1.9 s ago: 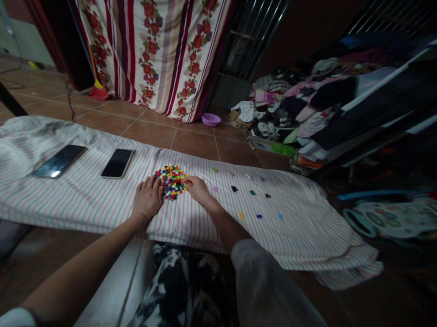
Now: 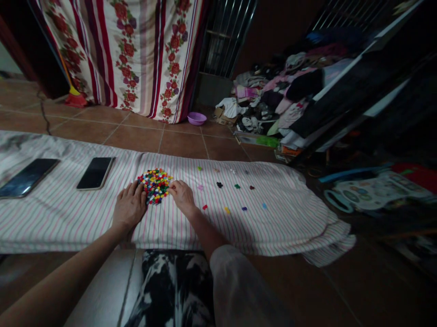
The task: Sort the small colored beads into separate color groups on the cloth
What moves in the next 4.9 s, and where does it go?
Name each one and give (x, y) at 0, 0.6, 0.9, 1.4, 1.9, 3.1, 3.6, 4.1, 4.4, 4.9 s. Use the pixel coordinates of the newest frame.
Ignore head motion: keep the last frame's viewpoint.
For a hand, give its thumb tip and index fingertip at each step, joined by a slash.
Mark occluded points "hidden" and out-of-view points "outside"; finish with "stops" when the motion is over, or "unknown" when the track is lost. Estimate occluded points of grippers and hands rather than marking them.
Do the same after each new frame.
white bead: (169, 188) (181, 176) (211, 169) (234, 171) (233, 171) hidden hidden hidden hidden hidden
pink bead: hidden hidden hidden hidden hidden hidden (167, 180) (171, 177) (193, 176) (201, 186)
right hand: (168, 188)/(169, 190) (184, 178)/(180, 177) (214, 172)/(209, 169) (238, 174)/(234, 171) (238, 173)/(232, 170) (172, 184)/(167, 181) (169, 183)/(166, 181) (173, 182)/(171, 179) (197, 181)/(192, 178) (206, 189)/(199, 186)

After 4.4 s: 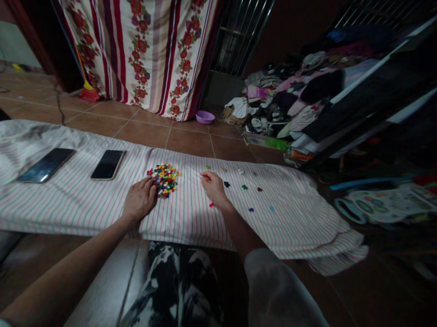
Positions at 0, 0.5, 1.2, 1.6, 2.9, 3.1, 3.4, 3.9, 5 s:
pink bead: (201, 174) (208, 185) (208, 185) hidden hidden hidden hidden hidden hidden
lime green bead: hidden hidden hidden hidden (178, 174) (186, 174) (207, 166) (210, 167) hidden
right hand: (204, 180)/(199, 177) (213, 189)/(206, 185) (213, 184)/(207, 182) (183, 178)/(178, 175) (181, 179)/(178, 178) (190, 177)/(184, 175) (210, 170)/(205, 167) (212, 170)/(207, 167) (184, 175)/(180, 174)

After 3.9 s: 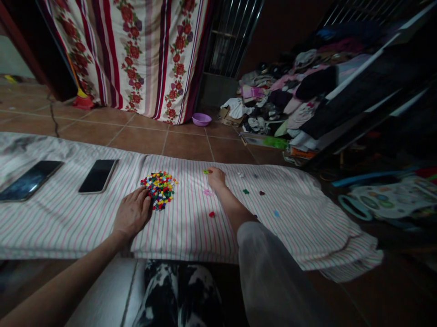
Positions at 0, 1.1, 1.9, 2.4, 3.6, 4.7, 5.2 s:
yellow bead: hidden (177, 180) (191, 181) (233, 212) (234, 215) hidden hidden
right hand: (210, 175)/(205, 172) (181, 181)/(177, 180) (191, 184)/(190, 182) (237, 216)/(232, 213) (238, 219)/(232, 213) (208, 214)/(201, 208) (171, 203)/(166, 197)

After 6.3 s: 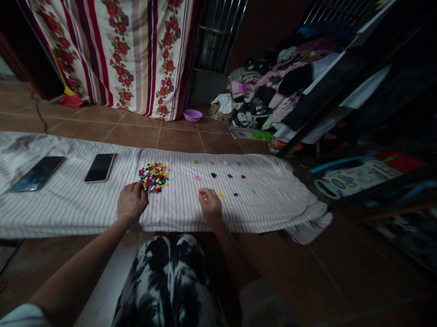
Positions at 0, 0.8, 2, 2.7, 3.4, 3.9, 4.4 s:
yellow bead: hidden hidden (166, 184) (171, 183) (172, 184) (181, 184) (224, 184)
left hand: (143, 190)/(144, 186) (143, 190)/(144, 186) (143, 191)/(144, 183) (138, 193)/(136, 189) stops
right hand: (201, 195)/(197, 192) (207, 197)/(205, 193) (167, 186)/(165, 185) (170, 185)/(169, 185) (171, 186)/(169, 185) (181, 186)/(179, 183) (225, 186)/(223, 183)

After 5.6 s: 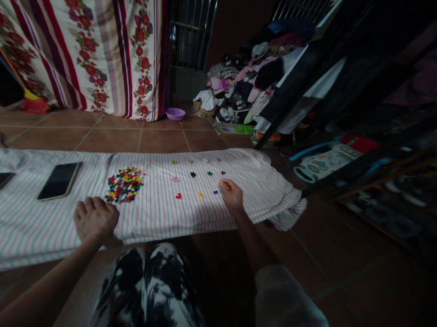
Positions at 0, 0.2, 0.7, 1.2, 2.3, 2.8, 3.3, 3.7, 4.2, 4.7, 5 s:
yellow bead: (221, 183) (207, 189) (203, 193) (199, 194) hidden hidden hidden hidden hidden hidden hidden
right hand: (221, 184)/(219, 183) (209, 191)/(206, 190) (208, 197)/(200, 191) (195, 194)/(194, 194) (216, 201)/(212, 186) unknown

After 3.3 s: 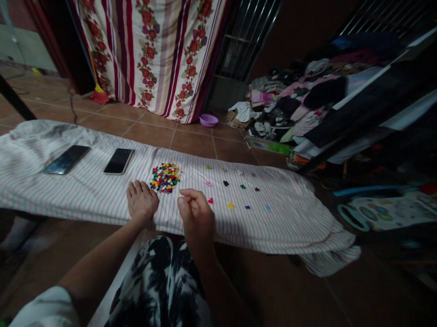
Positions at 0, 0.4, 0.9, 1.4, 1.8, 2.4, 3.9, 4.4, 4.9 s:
gray bead: hidden hidden hidden hidden (169, 185) (199, 187) (257, 178) (256, 177) (254, 175)

